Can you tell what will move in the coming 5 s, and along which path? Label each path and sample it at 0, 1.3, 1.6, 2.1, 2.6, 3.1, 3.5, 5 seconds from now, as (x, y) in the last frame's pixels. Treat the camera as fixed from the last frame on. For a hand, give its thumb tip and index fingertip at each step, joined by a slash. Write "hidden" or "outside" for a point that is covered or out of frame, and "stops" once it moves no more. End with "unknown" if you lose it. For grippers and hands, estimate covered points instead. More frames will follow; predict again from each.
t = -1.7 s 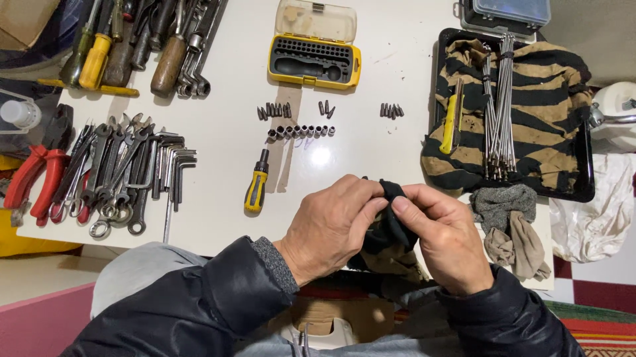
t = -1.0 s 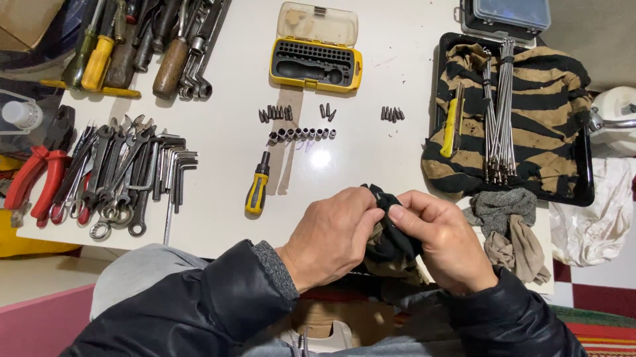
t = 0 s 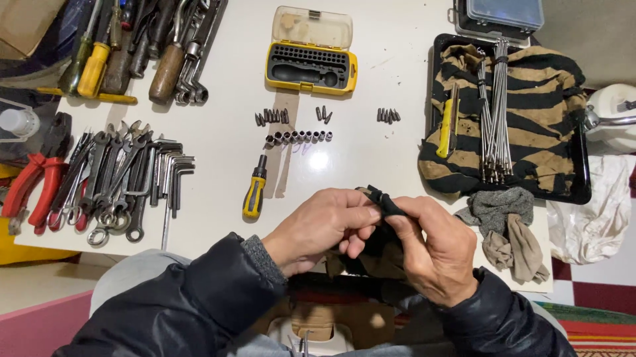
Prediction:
black and tan striped rag: (380, 244) (387, 242) (378, 245) (386, 230) (382, 222) (390, 216) (389, 224) (378, 239)
small metal screwdriver bit: hidden hidden hidden (382, 203) (363, 176) (359, 174) (370, 188) hidden
left hand: (379, 214)/(368, 224) (377, 215)/(373, 221) (378, 207)/(362, 223) (374, 200)/(368, 213) (355, 177)/(358, 190) (351, 173)/(351, 186) (367, 191)/(362, 205) (364, 199)/(364, 213)
right hand: (395, 216)/(392, 207) (390, 203)/(391, 221) (392, 218)/(385, 206) (415, 187)/(407, 189) (406, 209)/(407, 170) (437, 207)/(419, 189) (421, 213)/(407, 194) (382, 214)/(377, 200)

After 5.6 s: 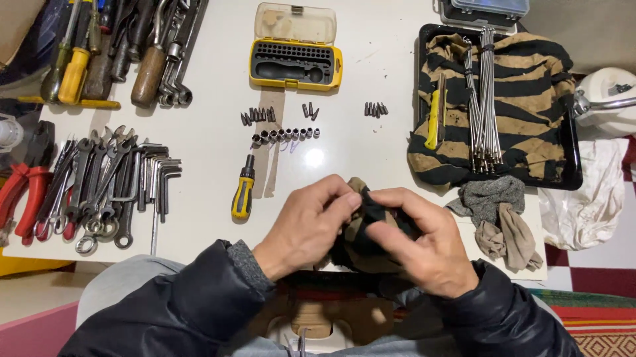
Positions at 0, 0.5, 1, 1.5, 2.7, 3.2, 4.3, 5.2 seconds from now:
black and tan striped rag: (366, 236) (369, 241) (365, 240) (373, 245) (385, 246) (375, 229) stops
left hand: (358, 199)/(352, 213) (358, 209)/(352, 220) (364, 211)/(356, 225) (363, 209)/(354, 221) (364, 210)/(363, 225) (362, 201)/(361, 209) (362, 204)/(359, 204) (366, 200)/(366, 213)
right hand: (380, 219)/(371, 201) (373, 215)/(372, 213) (377, 222)/(374, 218) (375, 216)/(376, 216) (385, 212)/(375, 209) (387, 202)/(385, 191) (382, 207)/(375, 199) (384, 203)/(377, 198)

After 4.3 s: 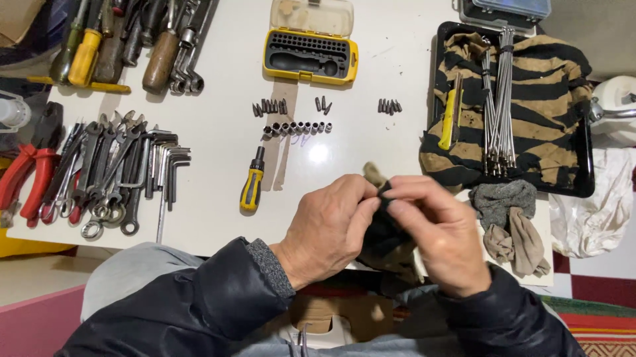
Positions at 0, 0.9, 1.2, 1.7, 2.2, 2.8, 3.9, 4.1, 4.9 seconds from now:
black and tan striped rag: (385, 228) (386, 231) (394, 221) (394, 225) (395, 234) (395, 239) (388, 236) (388, 229) (384, 237)
small metal screwdriver bit: hidden hidden (381, 191) (385, 198) hidden hidden hidden (365, 182) (371, 190)
left hand: (374, 202)/(370, 202) (377, 198)/(376, 212) (372, 193)/(367, 208) (378, 198)/(371, 207) (381, 207)/(372, 214) (381, 211)/(366, 222) (384, 201)/(389, 194) (361, 175)/(363, 178) (369, 181)/(370, 200)
right hand: (393, 206)/(386, 197) (396, 202)/(389, 197) (415, 188)/(414, 180) (412, 190)/(410, 181) (401, 203)/(398, 192) (397, 206)/(393, 197) (397, 199)/(398, 189) (406, 193)/(406, 179) (384, 206)/(382, 197)

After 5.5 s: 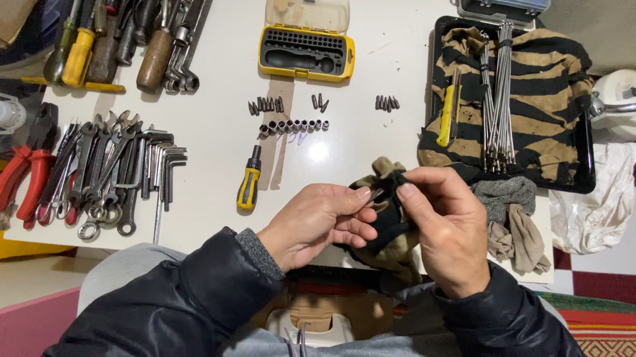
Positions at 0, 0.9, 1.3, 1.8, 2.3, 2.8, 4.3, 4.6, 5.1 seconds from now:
small metal screwdriver bit: (375, 194) hidden hidden hidden hidden hidden (374, 208) (383, 200) hidden
left hand: (371, 191)/(370, 213) (378, 201)/(369, 216) (379, 205)/(373, 222) (379, 199)/(383, 215) (376, 209)/(376, 216) (381, 206)/(376, 221) (371, 207)/(372, 212) (378, 201)/(378, 211) (378, 203)/(380, 214)
right hand: (403, 190)/(406, 181) (387, 198)/(388, 189) (386, 199)/(385, 191) (392, 194)/(389, 187) (386, 203)/(382, 192) (388, 204)/(386, 193) (384, 210)/(385, 192) (409, 192)/(413, 169) (400, 199)/(391, 183)

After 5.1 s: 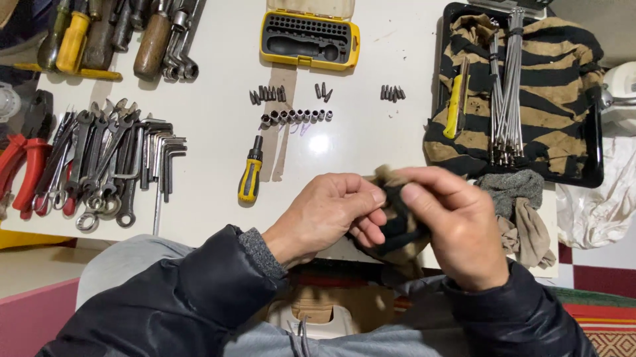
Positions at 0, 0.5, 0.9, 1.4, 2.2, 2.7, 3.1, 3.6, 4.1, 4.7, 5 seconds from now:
black and tan striped rag: (397, 224) (388, 226) (389, 228) (383, 225) (396, 219) (396, 222) (388, 227) (395, 237) (376, 228) (387, 224) (389, 235)
left hand: (382, 196)/(384, 207) (377, 198)/(377, 198) (382, 201)/(370, 222) (375, 192)/(372, 211) (376, 188)/(377, 198) (382, 194)/(377, 201) (379, 194)/(376, 200) (380, 196)/(367, 199) (375, 194)/(373, 212) (374, 187)/(372, 196) (379, 196)/(368, 208)
right hand: (405, 191)/(395, 175) (394, 195)/(386, 184) (398, 201)/(391, 191) (391, 193)/(380, 180) (419, 175)/(410, 167) (406, 188)/(402, 172) (395, 197)/(386, 186) (392, 196)/(382, 192) (394, 204)/(383, 193) (400, 190)/(392, 174) (391, 200)/(390, 183)

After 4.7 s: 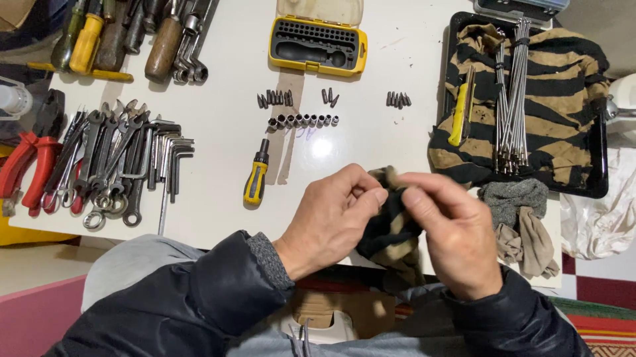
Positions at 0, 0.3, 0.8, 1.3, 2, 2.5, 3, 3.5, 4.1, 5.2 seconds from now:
black and tan striped rag: (394, 230) (395, 241) (389, 228) (389, 224) (399, 228) (401, 225) (404, 218) (402, 220) stops
left hand: (382, 193)/(378, 202) (386, 202)/(375, 214) (380, 193)/(374, 202) (381, 189)/(375, 206) (389, 190)/(387, 212) (389, 191)/(385, 207) (388, 195)/(384, 209) (387, 194)/(378, 206) (390, 195)/(381, 204) (387, 190)/(392, 207)
right hand: (407, 196)/(399, 181) (398, 206)/(396, 190) (396, 207)/(392, 199) (400, 202)/(395, 184) (405, 201)/(407, 182) (414, 193)/(418, 177) (428, 190)/(432, 173) (429, 189)/(432, 173) (409, 200)/(407, 190) (417, 198)/(418, 176)

